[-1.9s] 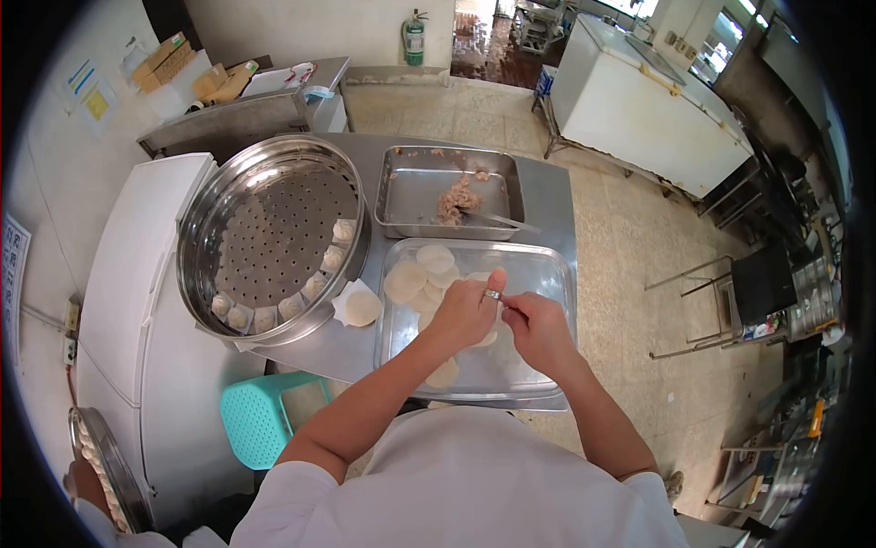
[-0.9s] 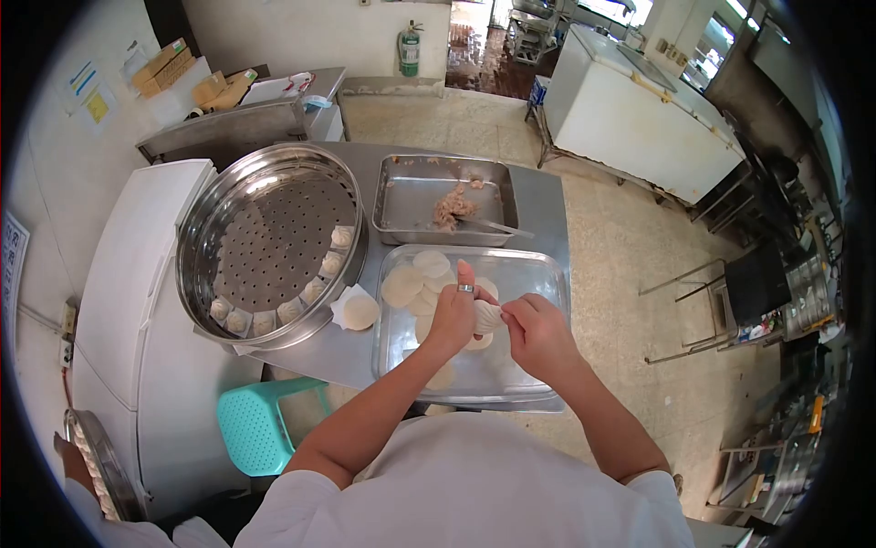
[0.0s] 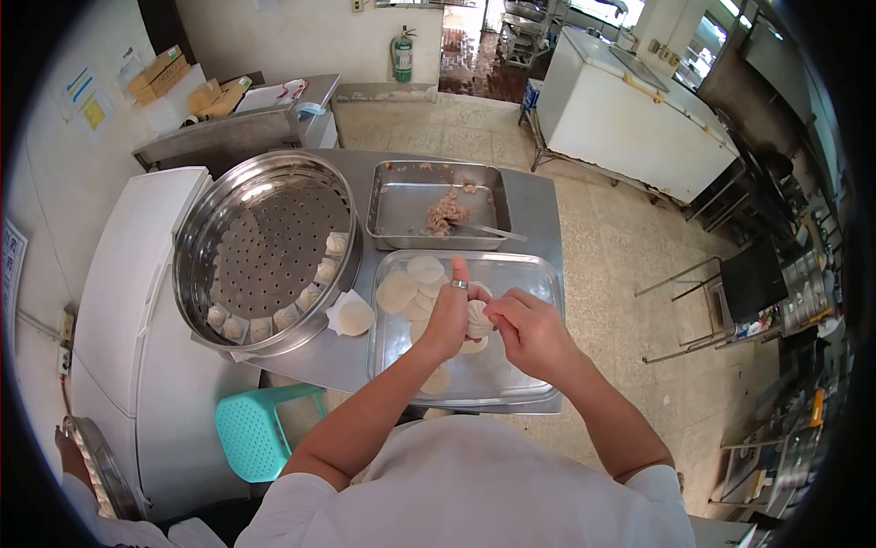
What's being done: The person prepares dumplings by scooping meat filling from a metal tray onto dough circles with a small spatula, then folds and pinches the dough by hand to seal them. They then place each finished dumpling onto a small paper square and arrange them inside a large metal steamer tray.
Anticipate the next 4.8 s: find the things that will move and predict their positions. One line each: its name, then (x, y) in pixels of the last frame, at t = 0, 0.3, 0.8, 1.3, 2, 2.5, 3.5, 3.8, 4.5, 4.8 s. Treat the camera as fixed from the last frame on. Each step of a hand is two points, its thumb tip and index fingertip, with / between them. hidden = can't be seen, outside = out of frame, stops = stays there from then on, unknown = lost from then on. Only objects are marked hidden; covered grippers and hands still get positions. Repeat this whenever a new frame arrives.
pleated dumpling: (478, 319) (478, 320) (489, 327) (522, 338) (491, 336) (423, 327) (447, 339) (460, 299) (439, 290) (429, 308)
left hand: (452, 257)/(489, 309) (456, 258)/(488, 309) (469, 270)/(504, 320) (505, 293)/(524, 333) (458, 291)/(495, 324) (387, 276)/(430, 317) (408, 285)/(466, 299) (406, 284)/(470, 298) (418, 300)/(410, 294) (407, 298)/(407, 296)
right hand: (497, 317)/(493, 314) (500, 320)/(491, 315) (510, 317)/(505, 311) (535, 330)/(533, 322) (506, 326)/(508, 324) (436, 334)/(436, 313) (453, 350)/(443, 317) (459, 303)/(452, 283) (435, 279)/(428, 274) (428, 294)/(418, 293)

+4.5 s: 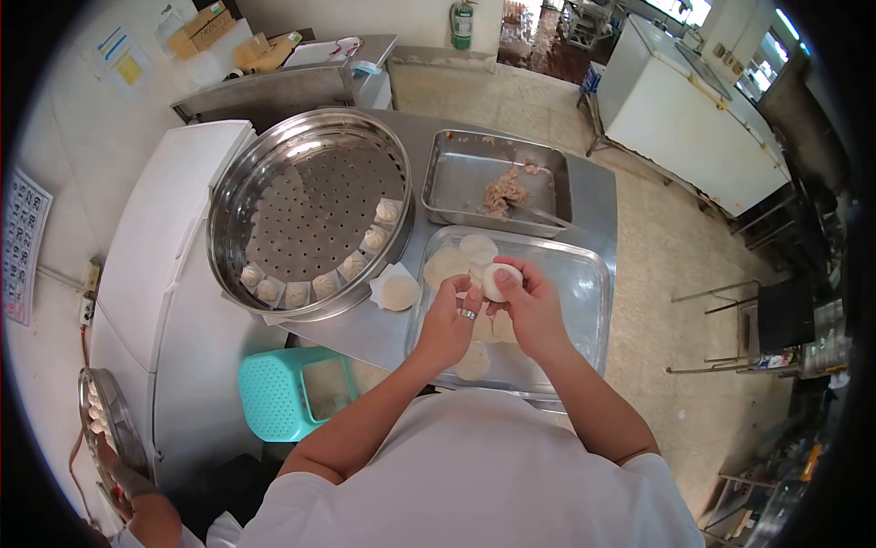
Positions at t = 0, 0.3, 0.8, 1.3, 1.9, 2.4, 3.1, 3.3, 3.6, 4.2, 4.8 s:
pleated dumpling: (501, 282) (487, 301) (526, 331) (529, 343) (537, 358) (541, 360) (537, 367) (538, 367) (538, 364) (534, 363) (540, 352)
small paper square: hidden hidden (449, 348) (449, 348) (449, 348) (449, 348) (449, 348) (449, 348) (452, 351) (453, 350) (437, 330)
left hand: (476, 289)/(465, 278) (462, 283)/(460, 279) (414, 251)/(412, 245) (419, 329)/(418, 323) (446, 348)/(443, 337) (452, 356)/(446, 346) (455, 361)/(449, 343) (452, 360)/(444, 341) (455, 357)/(449, 339) (454, 360)/(455, 339) (429, 333)/(418, 317)
right hand: (500, 272)/(491, 263) (490, 286)/(476, 281) (528, 329)/(522, 318) (530, 339)/(526, 331) (536, 355)/(530, 347) (541, 357)/(534, 349) (536, 366)/(529, 357) (536, 364)/(530, 356) (536, 362)/(530, 353) (535, 361)/(527, 352) (537, 358)/(535, 338)

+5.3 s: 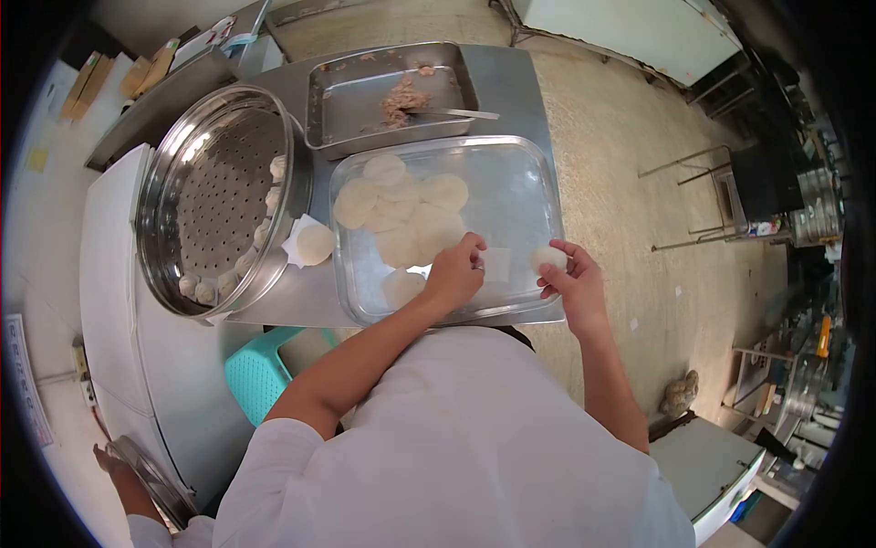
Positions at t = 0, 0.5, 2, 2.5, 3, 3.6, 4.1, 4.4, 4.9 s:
pleated dumpling: (549, 260) (508, 272) (468, 272) (469, 270) (470, 268) (393, 179) (597, 268) (570, 276) (490, 209)
left hand: (478, 267)/(482, 249) (467, 287)/(481, 267) (444, 294)/(458, 266) (432, 283)/(432, 250) (417, 301)/(407, 288) (285, 257)/(310, 246) (438, 229)/(450, 237) (484, 244)/(488, 253) (374, 288)/(386, 284)
right hand: (542, 266)/(548, 246) (505, 281)/(511, 258) (475, 287)/(472, 263) (479, 292)/(474, 260) (474, 282)/(466, 257) (385, 196)/(389, 170) (611, 265)/(597, 253) (580, 275)/(565, 263) (496, 198)/(480, 198)

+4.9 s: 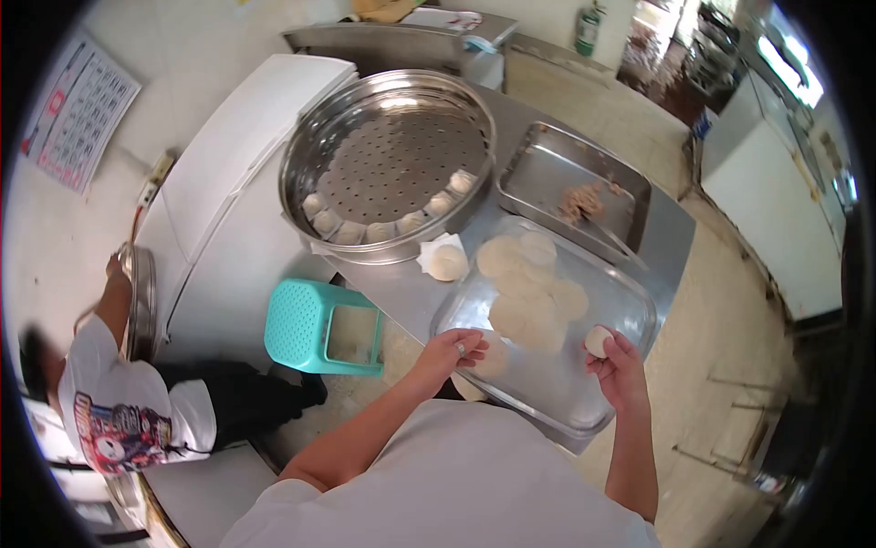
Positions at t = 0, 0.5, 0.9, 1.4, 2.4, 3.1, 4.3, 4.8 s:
pleated dumpling: (598, 341) (493, 261) (531, 309) (542, 355) (551, 180) (536, 176) (369, 220) (302, 166)
small paper square: hidden hidden (459, 321) (476, 339) (471, 312) (477, 286) (378, 236) (304, 176)
left hand: (475, 335)/(482, 337) (408, 288)/(420, 293) (465, 322)/(468, 308) (472, 342)/(473, 330) (463, 300)/(468, 302) (462, 275)/(474, 277) (359, 215)/(384, 212) (287, 153)/(301, 165)
right hand: (609, 337)/(596, 328) (503, 252)/(488, 243) (538, 300)/(532, 290) (551, 352)/(544, 340) (546, 184)/(552, 174) (534, 179)/(537, 168) (374, 229)/(367, 207) (305, 170)/(303, 162)

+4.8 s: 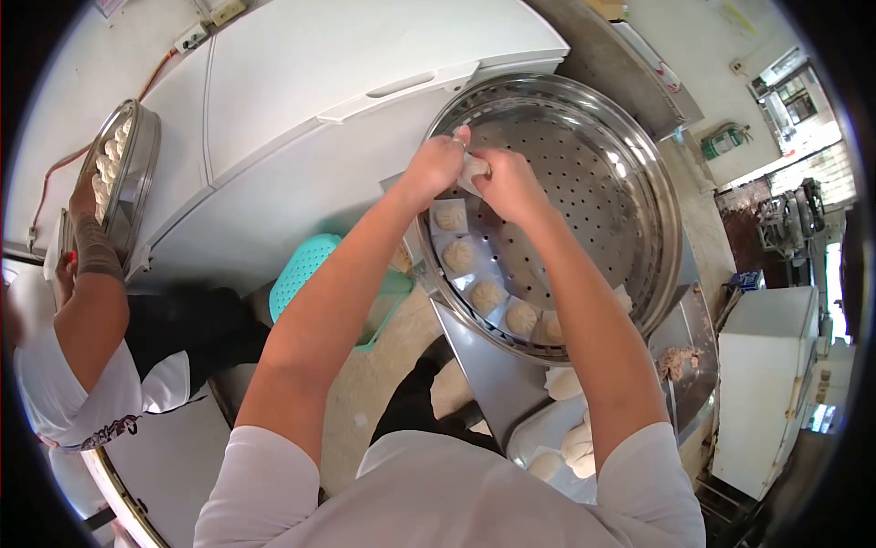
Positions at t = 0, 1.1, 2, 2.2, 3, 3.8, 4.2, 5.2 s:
pleated dumpling: (476, 169) (449, 171) (445, 170) (445, 171) (454, 174) stops
small paper square: (467, 179) (443, 186) (439, 185) (440, 186) (454, 188) stops
left hand: (466, 132)/(467, 156) (410, 299)/(413, 292) (396, 319)/(397, 308) (380, 323)/(383, 313) (543, 432)/(550, 422) (559, 483)/(566, 467) (598, 481)/(589, 474) (599, 455)/(597, 452)
right hand: (479, 178)/(477, 159) (458, 178)/(451, 156) (457, 177)/(448, 151) (456, 181)/(442, 158) (613, 461)/(611, 461) (594, 481)/(597, 480) (603, 493)/(600, 489) (676, 442)/(685, 428)

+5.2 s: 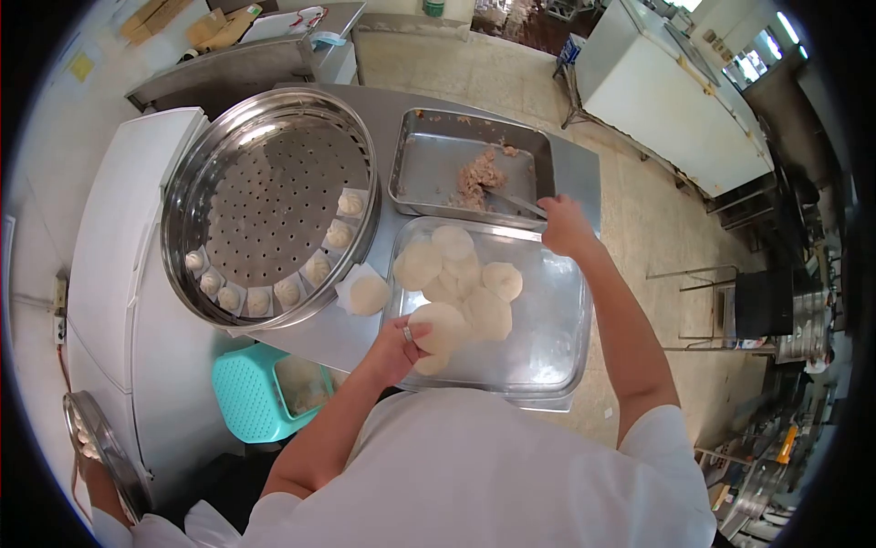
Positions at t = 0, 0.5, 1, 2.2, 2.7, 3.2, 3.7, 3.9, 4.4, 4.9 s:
round dough wrapper: (438, 327) (450, 321) (447, 312) hidden (453, 304) (441, 304) (430, 282) (438, 231) (437, 206) (430, 219)
small metal spatula: (520, 204) (512, 189) (509, 205) (535, 201) (497, 192) (484, 203) (475, 205) (489, 210) (478, 238) (468, 241)
left hand: (426, 321)/(439, 318) (443, 310)/(454, 309) (438, 294)/(453, 300) unknown
right hand: (549, 223)/(543, 205) (538, 195)/(537, 198) (540, 205)/(525, 197) (549, 195)/(539, 193) (528, 195)/(522, 195) (506, 200)/(504, 202) (504, 206)/(495, 205) (504, 220)/(495, 207) (513, 281)/(507, 253) (513, 263)/(490, 237)

